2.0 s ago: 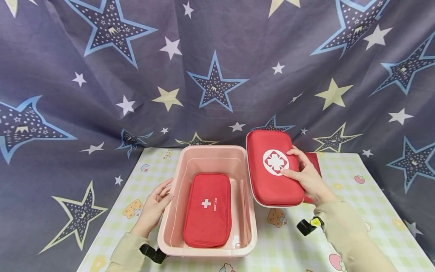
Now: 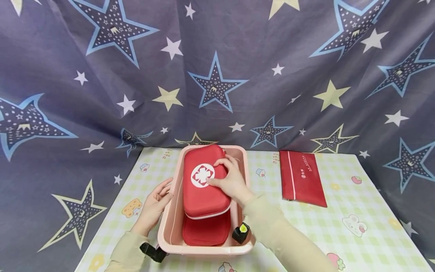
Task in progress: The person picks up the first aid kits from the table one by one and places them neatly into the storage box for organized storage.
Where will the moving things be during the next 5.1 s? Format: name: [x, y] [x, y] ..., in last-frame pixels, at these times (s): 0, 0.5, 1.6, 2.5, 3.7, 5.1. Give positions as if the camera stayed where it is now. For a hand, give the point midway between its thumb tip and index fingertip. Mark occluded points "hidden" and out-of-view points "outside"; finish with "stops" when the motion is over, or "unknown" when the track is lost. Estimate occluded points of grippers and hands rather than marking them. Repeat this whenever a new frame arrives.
red hard-shell first aid case with round white emblem: [205, 181] [201, 184] [201, 190] [202, 194] [203, 196] [206, 197]
right hand: [206, 171] [201, 175] [198, 182] [198, 188] [197, 193] [195, 190]

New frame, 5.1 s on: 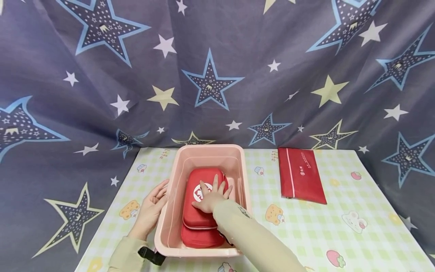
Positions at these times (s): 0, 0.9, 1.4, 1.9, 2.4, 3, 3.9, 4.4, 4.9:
right hand: [192, 190] [191, 179] [189, 170] [191, 165] [210, 153] [241, 157] [292, 163] [300, 174] [298, 180]

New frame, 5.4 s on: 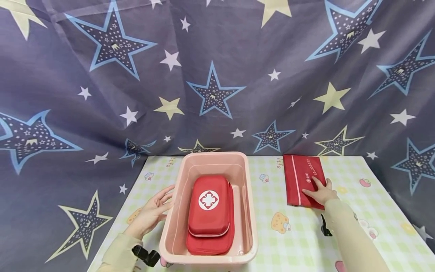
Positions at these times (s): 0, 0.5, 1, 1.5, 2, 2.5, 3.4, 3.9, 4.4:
flat red first aid pouch with white zipper: [305, 181] [305, 180] [304, 179] [304, 180] [299, 182] [295, 182] [294, 182] [295, 183] [292, 179]
right hand: [302, 183] [300, 183] [300, 184] [300, 191] [297, 189] [293, 189] [297, 184] [298, 184] [296, 179]

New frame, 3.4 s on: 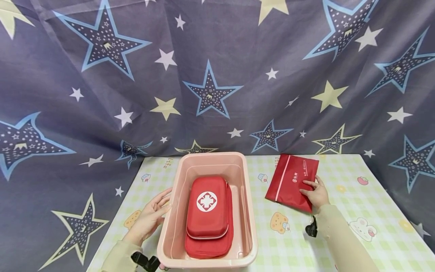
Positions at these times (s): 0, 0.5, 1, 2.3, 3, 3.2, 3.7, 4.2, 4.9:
flat red first aid pouch with white zipper: [293, 182] [294, 182] [291, 179] [283, 164] [282, 160] [280, 158] [276, 151] [267, 146] [256, 145]
right hand: [295, 184] [296, 183] [295, 179] [288, 162] [286, 157] [285, 155] [282, 147] [274, 143] [264, 143]

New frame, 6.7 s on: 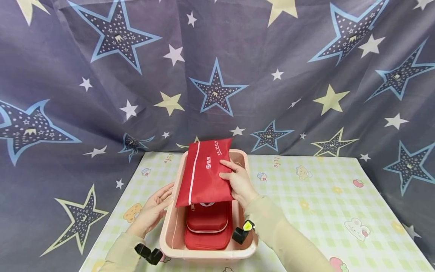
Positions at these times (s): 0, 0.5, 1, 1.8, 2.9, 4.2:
flat red first aid pouch with white zipper: [206, 171] [204, 180] [207, 182] [207, 191] [207, 202] [207, 205]
right hand: [215, 165] [212, 175] [212, 180] [211, 192] [210, 205] [205, 199]

